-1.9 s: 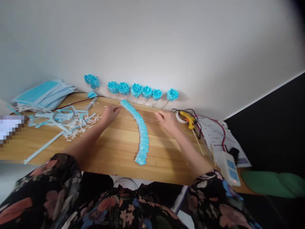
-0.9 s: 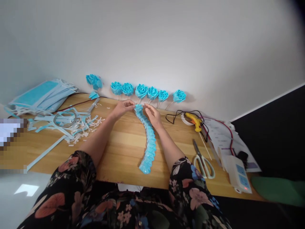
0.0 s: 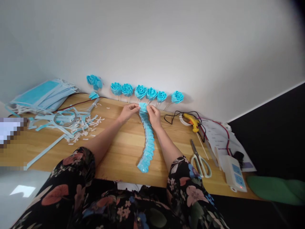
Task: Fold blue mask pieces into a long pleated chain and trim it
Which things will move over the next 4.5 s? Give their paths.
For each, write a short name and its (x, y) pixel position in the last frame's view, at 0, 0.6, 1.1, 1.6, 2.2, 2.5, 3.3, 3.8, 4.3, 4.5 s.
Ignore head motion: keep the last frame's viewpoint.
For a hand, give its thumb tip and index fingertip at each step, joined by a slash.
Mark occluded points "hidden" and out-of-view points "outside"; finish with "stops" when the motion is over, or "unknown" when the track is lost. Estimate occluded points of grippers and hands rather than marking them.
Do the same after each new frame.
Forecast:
long pleated blue chain of mask pieces: (149, 134) (149, 133) (149, 133) (149, 133) (149, 130) (149, 129) (148, 128) (148, 127) stops

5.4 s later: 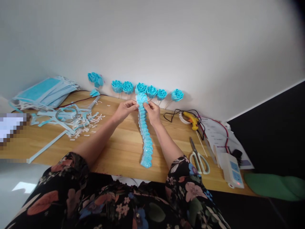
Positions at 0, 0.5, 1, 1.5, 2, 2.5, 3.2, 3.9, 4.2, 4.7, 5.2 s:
long pleated blue chain of mask pieces: (143, 124) (136, 130) (139, 133) (138, 132) (139, 131) (138, 130) (136, 126) (136, 124) (137, 122) (137, 122) (137, 119)
left hand: (140, 106)/(138, 108) (130, 104)/(129, 108) (134, 109)/(133, 113) (134, 108)/(132, 113) (133, 107)/(133, 113) (135, 111)/(133, 113) (132, 106)/(131, 112) (134, 109)/(132, 113) (133, 106)/(132, 114) (135, 112)/(132, 115) (133, 108)/(132, 114)
right hand: (143, 103)/(143, 107) (137, 107)/(135, 112) (138, 107)/(139, 113) (142, 106)/(141, 114) (140, 108)/(142, 115) (141, 107)/(142, 116) (137, 111)/(139, 117) (140, 109)/(140, 116) (137, 111)/(141, 117) stops

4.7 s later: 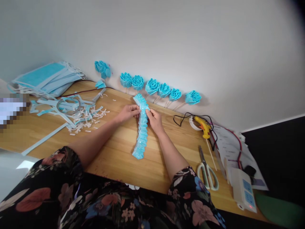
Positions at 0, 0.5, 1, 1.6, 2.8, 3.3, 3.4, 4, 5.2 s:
long pleated blue chain of mask pieces: (143, 123) (144, 119) (144, 119) (144, 116) (144, 113) (143, 111) (144, 111) (144, 110) (146, 109)
right hand: (147, 110)/(149, 117) (146, 111)/(149, 118) (147, 111)/(150, 118) (146, 112)/(149, 118) (146, 111)/(149, 118) (144, 113)/(148, 119) (145, 113)/(148, 119) (147, 111)/(148, 118) (148, 116)/(151, 123)

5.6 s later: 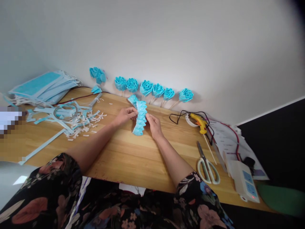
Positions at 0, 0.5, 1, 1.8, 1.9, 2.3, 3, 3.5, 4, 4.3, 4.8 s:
right hand: (147, 115)/(146, 122) (144, 116)/(145, 121) (144, 116)/(146, 122) (143, 117)/(144, 123) (142, 117)/(143, 121) (146, 116)/(144, 117) (143, 118)/(142, 121) (140, 120)/(140, 122) (146, 115)/(145, 115) (140, 119)/(145, 123) (144, 117)/(146, 121)

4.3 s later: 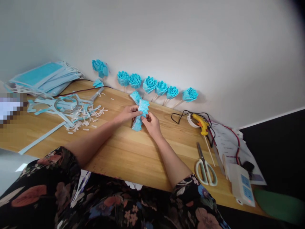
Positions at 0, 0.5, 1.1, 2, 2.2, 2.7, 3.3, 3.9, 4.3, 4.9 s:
right hand: (141, 117)/(145, 121) (145, 115)/(147, 120) (147, 114)/(148, 120) (147, 114)/(148, 121) (148, 113)/(149, 121) (145, 116)/(146, 120) (148, 114)/(147, 120) (145, 114)/(148, 122) (148, 113)/(144, 120) (145, 114)/(144, 118)

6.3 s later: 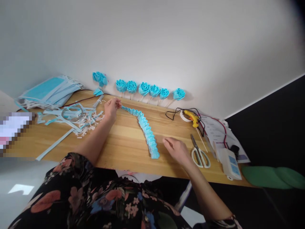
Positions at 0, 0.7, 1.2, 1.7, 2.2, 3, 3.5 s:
long pleated blue chain of mask pieces: (144, 124) (144, 124) (143, 125) (138, 129) (138, 130) (143, 136) (144, 136)
left hand: (117, 97)/(119, 101) (116, 97)/(119, 101) (122, 99)/(125, 102) (129, 103)/(135, 109) (129, 96)/(134, 98) (139, 104)/(136, 94) (141, 106)/(139, 98)
right hand: (164, 139)/(161, 140) (129, 109)/(127, 109) (145, 106)/(140, 107) (147, 107)/(141, 105) (145, 109)/(139, 108) (140, 102)/(139, 103) (149, 101)/(149, 103)

